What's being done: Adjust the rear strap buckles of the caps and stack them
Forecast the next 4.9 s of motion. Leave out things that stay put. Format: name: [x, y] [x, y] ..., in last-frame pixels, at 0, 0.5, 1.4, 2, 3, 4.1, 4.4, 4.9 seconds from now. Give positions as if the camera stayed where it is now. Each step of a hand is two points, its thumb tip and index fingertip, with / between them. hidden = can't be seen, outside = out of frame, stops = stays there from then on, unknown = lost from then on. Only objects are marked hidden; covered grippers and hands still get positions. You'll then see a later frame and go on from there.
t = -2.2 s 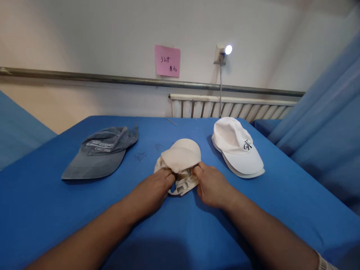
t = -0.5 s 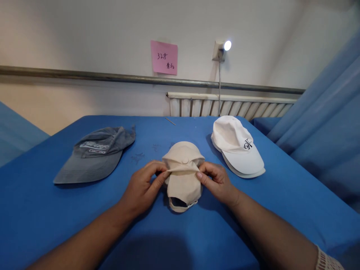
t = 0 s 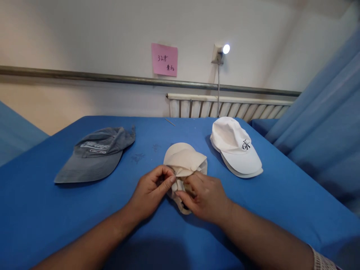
beige baseball cap: [185, 170] [185, 170] [192, 180] [188, 177] [182, 178] [175, 163] [165, 162] [165, 187]
left hand: [176, 178]/[173, 181] [172, 175]/[169, 178] [169, 173]/[168, 166] [177, 179]/[175, 173] [166, 163]/[163, 160] [163, 173]/[159, 176] [143, 160]/[142, 167] [136, 172]/[132, 177]
right hand: [179, 194]/[185, 190] [188, 205]/[187, 209] [208, 170]/[212, 175] [199, 177]/[199, 178] [203, 166]/[205, 169] [191, 175]/[190, 174] [198, 167]/[195, 162] [203, 161]/[199, 150]

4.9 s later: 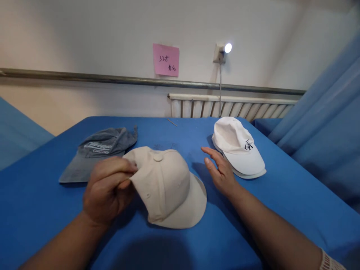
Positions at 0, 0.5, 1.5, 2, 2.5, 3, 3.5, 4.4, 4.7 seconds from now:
beige baseball cap: [166, 187] [171, 185] [184, 215] [182, 217] [181, 217] [183, 215] [174, 206] [187, 177] [185, 177]
left hand: [137, 173]/[134, 177] [148, 157]/[151, 151] [180, 183]/[180, 185] [176, 183]/[177, 184] [155, 163]/[155, 165] [159, 173]/[158, 177] [146, 160]/[148, 161] [167, 170]/[164, 164] [167, 168]/[168, 170]
right hand: [204, 162]/[201, 150] [188, 190]/[184, 177] [186, 184]/[183, 183] [192, 184]/[191, 183] [200, 175]/[196, 172] [201, 185]/[201, 186] [192, 179]/[194, 176] [206, 158]/[208, 161] [207, 159]/[208, 162]

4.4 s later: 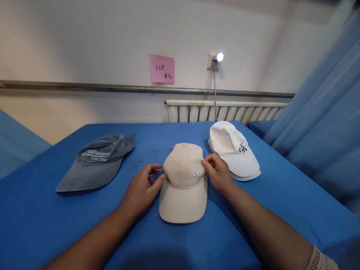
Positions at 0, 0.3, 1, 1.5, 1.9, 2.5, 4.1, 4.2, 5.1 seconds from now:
beige baseball cap: [183, 181] [181, 182] [204, 120] [234, 139] [231, 141] [234, 145] stops
gray baseball cap with white lettering: [97, 161] [97, 161] [97, 161] [97, 161] [97, 161] [97, 161] [171, 173] [176, 174] [171, 162]
left hand: [165, 176]/[162, 170] [165, 174]/[166, 176] [189, 128]/[186, 128] [220, 140]/[217, 139] [219, 143]/[216, 142] [167, 155]/[165, 144] [150, 171]/[150, 170] [156, 168]/[159, 168] [152, 167]/[160, 158]
right hand: [203, 163]/[205, 165] [203, 163]/[204, 166] [231, 133]/[225, 136] [252, 147]/[249, 151] [251, 152]/[249, 153] [251, 158]/[249, 153] [185, 175]/[191, 156] unknown

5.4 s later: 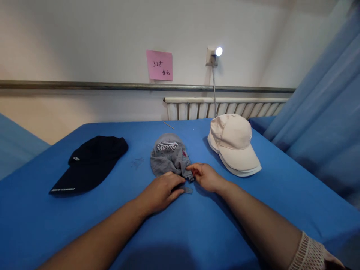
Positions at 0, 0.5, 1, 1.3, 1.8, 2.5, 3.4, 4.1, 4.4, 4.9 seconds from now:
left hand: [183, 190]/[187, 183] [166, 175]/[165, 178] [172, 171]/[172, 172] [173, 172]/[173, 171] [179, 177]/[180, 176] [179, 178]/[179, 177] stops
right hand: [196, 176]/[184, 171] [185, 183]/[187, 183] [182, 181]/[181, 175] [186, 174]/[184, 169] [182, 178]/[184, 177] [179, 188]/[180, 183] [182, 181]/[181, 176] [181, 184]/[180, 179] stops

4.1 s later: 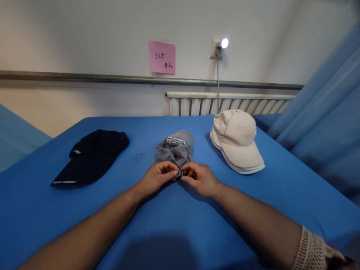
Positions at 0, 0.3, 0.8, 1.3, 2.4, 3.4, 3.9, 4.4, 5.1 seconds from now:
left hand: [180, 174]/[178, 174] [180, 174]/[178, 174] [180, 174]/[178, 174] [180, 175]/[180, 173] [181, 180]/[180, 177] [177, 171]/[179, 168] [178, 178]/[180, 164] [182, 181]/[187, 169] [183, 180]/[181, 179]
right hand: [181, 179]/[180, 174] [182, 179]/[179, 174] [181, 179]/[181, 174] [180, 181]/[184, 176] [186, 174]/[188, 175] [186, 168]/[186, 166] [191, 170]/[190, 170] [191, 169]/[190, 167] [189, 172]/[188, 170]

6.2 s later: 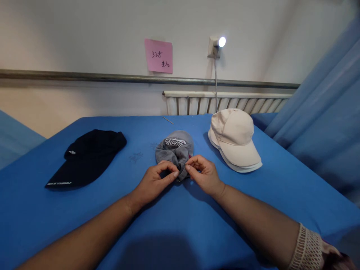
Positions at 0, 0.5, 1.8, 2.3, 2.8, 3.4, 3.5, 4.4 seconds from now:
left hand: [178, 174]/[179, 175] [175, 173]/[176, 174] [174, 177]/[175, 175] [174, 173]/[173, 169] [176, 172]/[173, 168] [174, 170]/[173, 167] [175, 170]/[172, 166] [173, 168]/[172, 166]
right hand: [185, 167]/[187, 167] [186, 166]/[186, 166] [177, 185]/[176, 177] [177, 181]/[175, 169] [175, 182]/[177, 175] [176, 180]/[176, 170] stops

